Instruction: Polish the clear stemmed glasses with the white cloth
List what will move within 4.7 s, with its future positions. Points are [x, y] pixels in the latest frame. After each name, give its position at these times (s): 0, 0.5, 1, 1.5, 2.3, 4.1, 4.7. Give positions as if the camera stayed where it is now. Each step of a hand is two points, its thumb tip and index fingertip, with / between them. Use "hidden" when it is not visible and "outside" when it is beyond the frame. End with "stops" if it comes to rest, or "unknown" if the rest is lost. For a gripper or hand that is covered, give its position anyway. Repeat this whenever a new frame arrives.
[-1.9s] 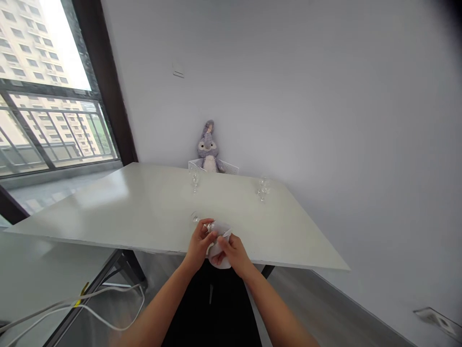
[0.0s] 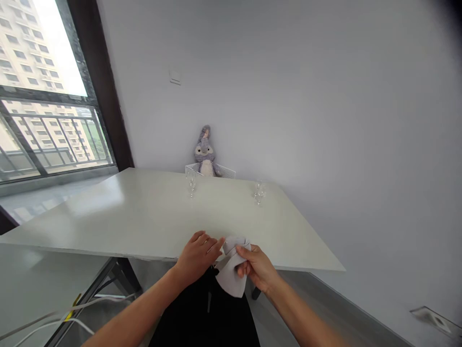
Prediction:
white cloth: [232, 270] [237, 251] [241, 248] [253, 222] [230, 225] [218, 208] [209, 220]
clear stemmed glass: [227, 248] [233, 240] [229, 242] [219, 231] [224, 231] [196, 217] [192, 209]
left hand: [217, 252]/[226, 240] [219, 245]/[227, 237] [219, 246]/[226, 240] [210, 240]/[213, 241] [218, 246]/[218, 240] [199, 217]/[184, 212] [196, 209]/[179, 203]
right hand: [239, 244]/[235, 258] [239, 251]/[233, 265] [237, 264]/[238, 269] [248, 240]/[244, 232] [245, 220]/[233, 214] [225, 216]/[221, 207] [216, 222]/[217, 215]

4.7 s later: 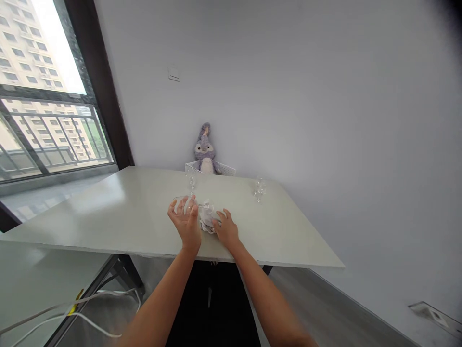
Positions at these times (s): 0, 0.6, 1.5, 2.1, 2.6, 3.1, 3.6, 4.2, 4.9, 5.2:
white cloth: [208, 218] [208, 222] [213, 220] [212, 224] [212, 224] [212, 224] [210, 221] [214, 217] [237, 202] [222, 216]
clear stemmed glass: [191, 207] [259, 196] stops
clear stemmed glass: [192, 184] [192, 184] [192, 184] [192, 184] [191, 180] [190, 183] [186, 199] [184, 203] [202, 213] [203, 215]
left hand: [195, 207]/[177, 201] [221, 230]/[221, 222] [218, 227]/[218, 219] [196, 194]/[190, 191] [197, 190]/[194, 186] [195, 195]/[194, 193] [194, 211]/[193, 207] [176, 209]/[181, 210] [199, 214]/[200, 208] [208, 220]/[207, 209]
right hand: [215, 220]/[216, 213] [255, 205]/[253, 208] [262, 205]/[264, 203] [258, 214]/[258, 212] [257, 214]/[255, 214] [257, 214]/[256, 215] [210, 219]/[215, 225] [221, 212]/[223, 220] [228, 220]/[228, 224] [212, 234]/[212, 223]

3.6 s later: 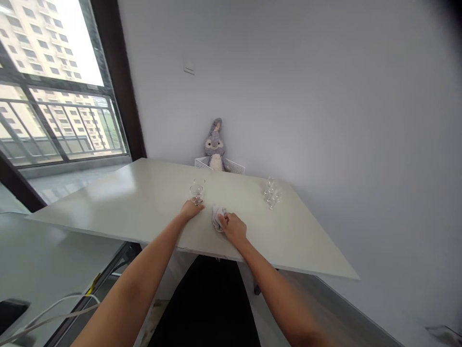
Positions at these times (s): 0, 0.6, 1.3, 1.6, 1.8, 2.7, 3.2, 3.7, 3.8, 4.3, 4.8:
white cloth: [219, 218] [223, 214] [249, 202] [232, 214] [236, 229] [234, 235] [233, 239] [237, 236] [238, 242] [242, 238] [222, 244]
clear stemmed glass: [197, 195] [196, 199] [216, 210] [218, 213] [223, 219] [228, 228] [227, 229] [233, 232] [238, 238] [231, 245] [223, 247]
left hand: [203, 206]/[202, 202] [187, 204]/[191, 204] [212, 211]/[212, 204] [221, 218]/[219, 207] [228, 223]/[228, 213] [228, 236]/[233, 218] [227, 239]/[232, 224] [224, 237]/[228, 224] [224, 242]/[230, 227] [217, 250]/[219, 251] [216, 252]/[213, 259]
right hand: [221, 216]/[224, 222] [231, 210]/[232, 218] [242, 220]/[241, 224] [224, 232]/[224, 221] [223, 240]/[221, 230] [233, 236]/[226, 238] [235, 242]/[226, 241] [235, 244]/[231, 243] [240, 242]/[234, 242] [258, 247]/[246, 236] [236, 258]/[226, 245]

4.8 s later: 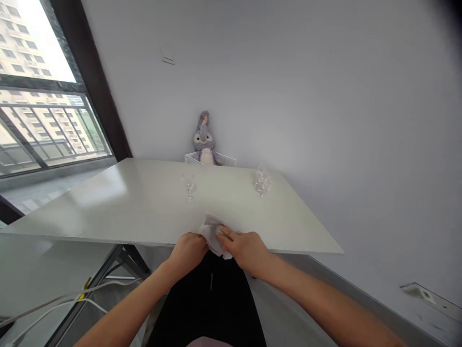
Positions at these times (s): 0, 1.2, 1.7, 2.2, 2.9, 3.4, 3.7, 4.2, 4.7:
white cloth: [215, 236] [218, 235] [220, 243] [222, 276] [226, 246] [228, 236] [221, 229] [218, 209] [229, 214]
clear stemmed glass: [212, 238] [228, 221] [237, 219] [219, 228] [220, 228] [209, 230] [205, 224] [216, 212] [276, 194]
right hand: [227, 247]/[216, 236] [234, 234]/[228, 225] [231, 236]/[227, 234] [220, 252]/[214, 261] [227, 233]/[221, 225] [239, 228]/[233, 224] [220, 220]/[218, 224] [223, 213]/[223, 202] [268, 201]/[267, 205]

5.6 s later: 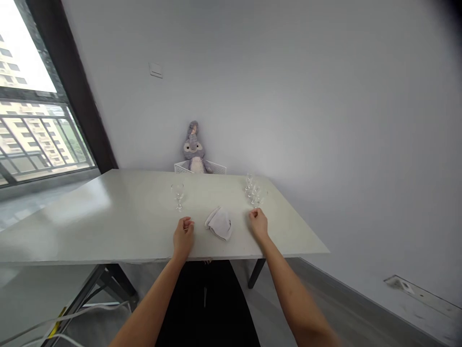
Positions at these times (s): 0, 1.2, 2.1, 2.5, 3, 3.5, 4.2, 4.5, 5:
white cloth: [219, 223] [213, 221] [226, 217] [227, 217] [258, 213] [199, 225] [215, 236] [212, 236] [207, 246]
clear stemmed glass: [179, 197] [179, 197] [178, 198] [177, 197] [190, 218] [194, 224] [199, 227] stops
right hand: [251, 214]/[250, 213] [213, 229]/[216, 220] [238, 217]/[233, 216] [236, 216]/[237, 214] [272, 207]/[270, 201] [205, 252]/[211, 248] [223, 209]/[219, 212] [221, 217]/[216, 214] [206, 247]/[204, 229]

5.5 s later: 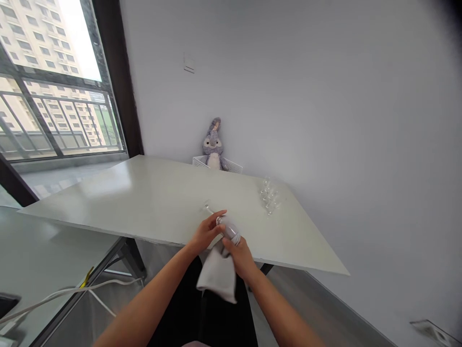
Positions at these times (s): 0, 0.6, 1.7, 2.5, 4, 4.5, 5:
white cloth: [219, 267] [215, 264] [225, 254] [236, 250] hidden [221, 248] [218, 270]
clear stemmed glass: [224, 225] [224, 231] [227, 233] [226, 247] [236, 222] [242, 223] [222, 225]
left hand: [225, 227]/[227, 213] [226, 232]/[229, 219] [226, 226]/[231, 223] [219, 248]/[222, 241] [227, 238]/[228, 223] [220, 231]/[219, 234] [232, 230]/[225, 216]
right hand: [225, 237]/[221, 234] [222, 246]/[221, 244] [221, 250]/[221, 243] [241, 259]/[230, 255] unknown

